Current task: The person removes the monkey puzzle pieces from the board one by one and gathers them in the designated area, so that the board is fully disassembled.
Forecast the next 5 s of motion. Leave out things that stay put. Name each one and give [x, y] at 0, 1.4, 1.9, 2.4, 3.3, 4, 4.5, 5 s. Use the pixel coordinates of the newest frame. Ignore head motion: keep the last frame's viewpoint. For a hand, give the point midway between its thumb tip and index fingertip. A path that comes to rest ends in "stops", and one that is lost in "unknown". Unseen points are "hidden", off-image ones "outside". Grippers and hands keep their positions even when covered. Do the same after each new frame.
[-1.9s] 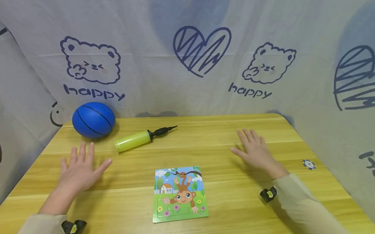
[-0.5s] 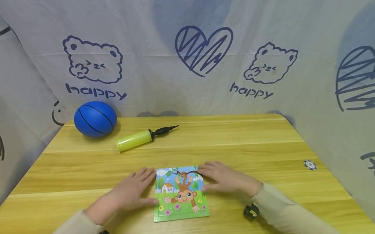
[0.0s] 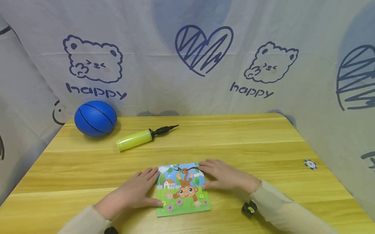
monkey puzzle board: [183, 189] [187, 167] stops
puzzle piece with cloud and leaf: [168, 174] [168, 174] [168, 174] [168, 174] [173, 155] [174, 150] [186, 147] [214, 145]
right hand: [198, 173] [199, 155] [188, 151] [171, 153] [169, 155] [172, 148] [188, 141] [213, 139]

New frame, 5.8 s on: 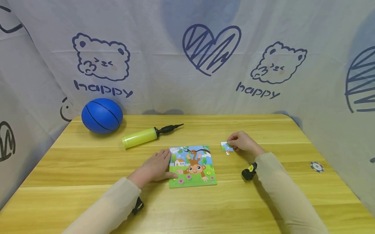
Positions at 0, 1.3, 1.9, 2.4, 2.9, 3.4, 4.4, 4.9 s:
puzzle piece with monkey tail: [190, 153] [190, 153] [190, 153] [190, 153] [188, 154] [189, 152] [209, 142] [239, 144]
right hand: [225, 142] [198, 145] [183, 153] [182, 154] [182, 154] [182, 152] [209, 136] [236, 138]

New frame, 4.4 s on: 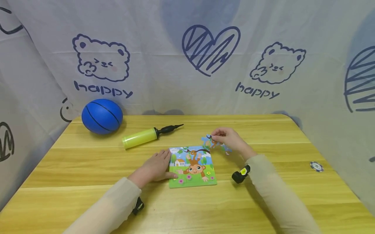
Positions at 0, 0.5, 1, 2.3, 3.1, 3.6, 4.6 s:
puzzle piece with monkey tail: [209, 142] [239, 144] [247, 147] hidden [249, 148] stops
right hand: [209, 136] [235, 138] [242, 141] [223, 140] [197, 156] [196, 157] [196, 148]

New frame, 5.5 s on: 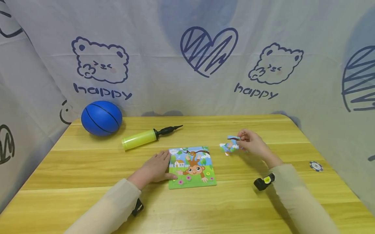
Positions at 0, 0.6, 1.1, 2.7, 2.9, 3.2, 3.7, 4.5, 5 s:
puzzle piece with branch and sky: [233, 143] [266, 146] [270, 147] stops
right hand: [233, 139] [263, 139] [266, 141] [221, 138] [208, 143] [191, 153] [181, 161] [181, 161] [181, 157]

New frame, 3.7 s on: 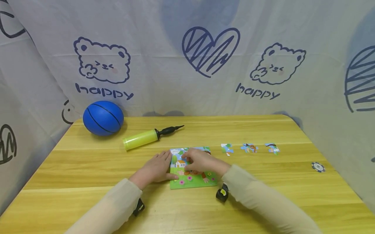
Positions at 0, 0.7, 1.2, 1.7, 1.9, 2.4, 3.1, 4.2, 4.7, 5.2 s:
puzzle piece with house and fence: [180, 166] [180, 166] [182, 162] [195, 162] [206, 162] [230, 165] [233, 169] stops
right hand: [182, 161] [182, 161] [183, 158] [196, 155] [207, 155] [229, 158] [231, 160] [212, 159] [195, 162] [190, 161]

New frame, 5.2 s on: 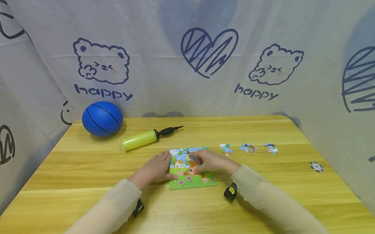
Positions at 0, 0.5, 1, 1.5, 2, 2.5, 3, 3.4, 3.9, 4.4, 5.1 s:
puzzle piece with monkey face: [192, 167] [192, 167] [192, 166] [196, 164] [220, 161] [251, 163] [258, 167] stops
right hand: [189, 161] [189, 162] [188, 160] [196, 151] [222, 152] [250, 154] [255, 158] [254, 159] [248, 155] [228, 152] [201, 161]

